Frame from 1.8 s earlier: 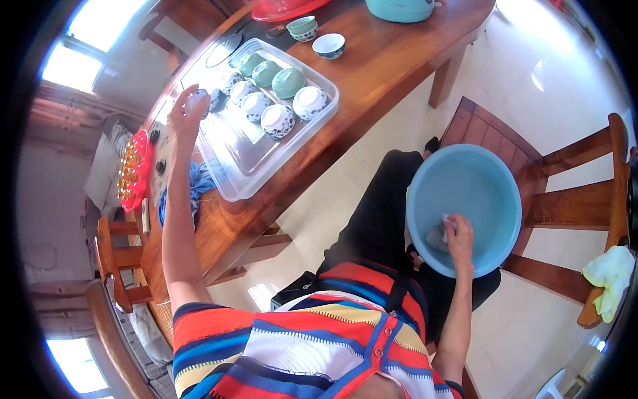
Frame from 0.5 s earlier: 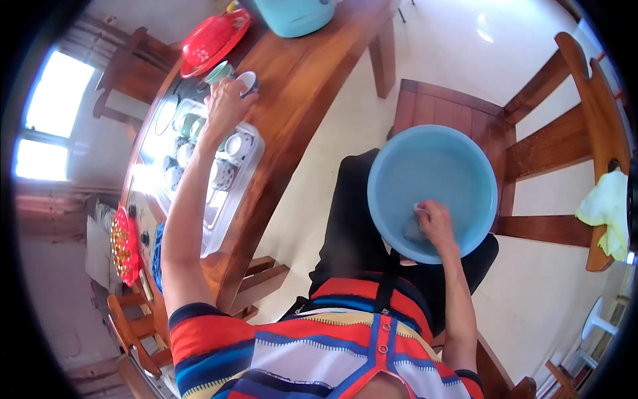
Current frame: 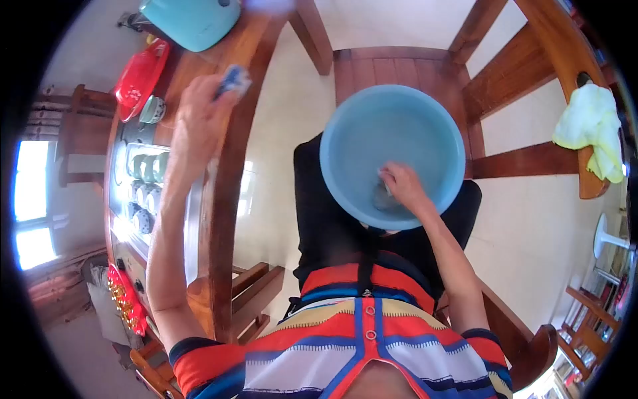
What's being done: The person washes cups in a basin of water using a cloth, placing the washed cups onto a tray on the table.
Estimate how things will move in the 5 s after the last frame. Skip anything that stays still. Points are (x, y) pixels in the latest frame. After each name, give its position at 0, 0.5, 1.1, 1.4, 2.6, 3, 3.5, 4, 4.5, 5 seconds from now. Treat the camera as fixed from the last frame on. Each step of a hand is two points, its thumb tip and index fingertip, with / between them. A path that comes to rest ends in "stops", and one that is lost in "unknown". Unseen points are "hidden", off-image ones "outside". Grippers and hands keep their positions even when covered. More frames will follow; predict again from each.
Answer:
blue and white patterned teacup: (234, 82) (378, 150) (378, 155) (377, 158) (371, 155) (364, 148) (366, 151) (368, 151) (362, 147) (369, 150)
grey washcloth: (384, 195) (402, 184) (400, 186) (397, 189) (390, 186) (398, 178) (380, 180) (383, 182) (383, 196) (384, 183)
left hand: (231, 93)/(227, 83) (379, 156)/(375, 150) (379, 167)/(380, 157) (380, 164)/(379, 154) (365, 137)/(376, 139) (355, 137)/(368, 139) (358, 136)/(371, 138) (359, 136)/(370, 140) (352, 137)/(365, 141) (361, 135)/(364, 135)
right hand: (385, 174)/(386, 172) (409, 150)/(415, 140) (400, 150)/(396, 142) (388, 159)/(380, 148) (381, 150)/(376, 137) (367, 161)/(363, 153) (380, 156)/(378, 146) (389, 152)/(387, 145) (368, 158)/(365, 148) (388, 151)/(390, 141)

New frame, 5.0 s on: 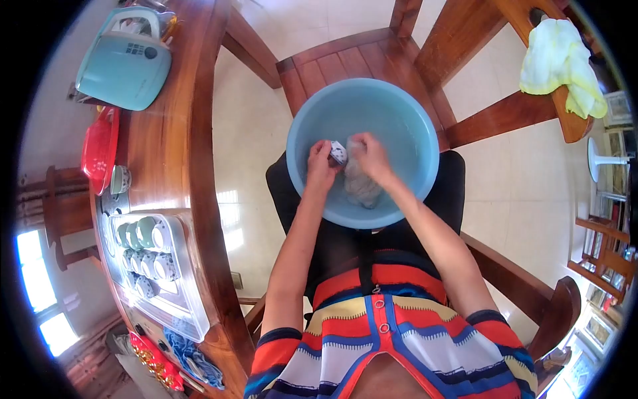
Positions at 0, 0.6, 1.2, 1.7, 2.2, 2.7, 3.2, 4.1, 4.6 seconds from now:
blue and white patterned teacup: (337, 154) (346, 157) (354, 156) (338, 157) (340, 159) (344, 160) (352, 162) (344, 159) (340, 153)
left hand: (324, 141)/(328, 139) (340, 140)/(342, 138) (350, 144)/(358, 145) (325, 140)/(339, 142) (330, 139)/(337, 141) (334, 145)/(344, 142) (348, 144)/(343, 145) (335, 141)/(345, 145) (333, 141)/(334, 138)
right hand: (356, 149)/(355, 138) (355, 143)/(350, 140) (368, 148)/(365, 142) (343, 167)/(337, 158) (359, 151)/(357, 141) (350, 161)/(340, 143) (356, 151)/(355, 144) (353, 163)/(342, 154) (368, 153)/(367, 141)

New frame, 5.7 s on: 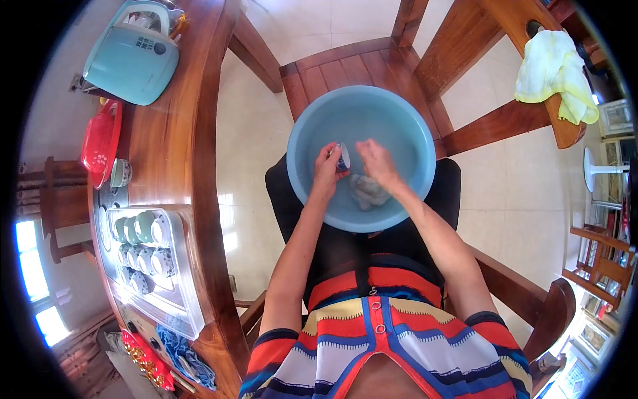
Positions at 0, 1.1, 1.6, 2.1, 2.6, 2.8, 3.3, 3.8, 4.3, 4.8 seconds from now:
blue and white patterned teacup: (342, 159) (352, 161) (350, 166) (351, 162) (351, 168) (354, 169) (354, 161) (354, 160) (350, 168) (352, 162)
left hand: (337, 147)/(338, 144) (346, 148)/(350, 145) (347, 153)/(350, 148) (350, 149)/(353, 145) (347, 152)/(352, 159) (350, 153)/(354, 157) (359, 162)/(355, 149) (354, 157)/(357, 149) (346, 152)/(352, 156) (357, 157)/(351, 152)
right hand: (361, 145)/(359, 151) (365, 159)/(369, 151) (360, 171)/(350, 162) (358, 177)/(351, 168) (363, 175)/(352, 166) (360, 177)/(352, 169) (368, 168)/(357, 163) (362, 170)/(352, 161) (362, 171)/(355, 167) (366, 179)/(358, 171)

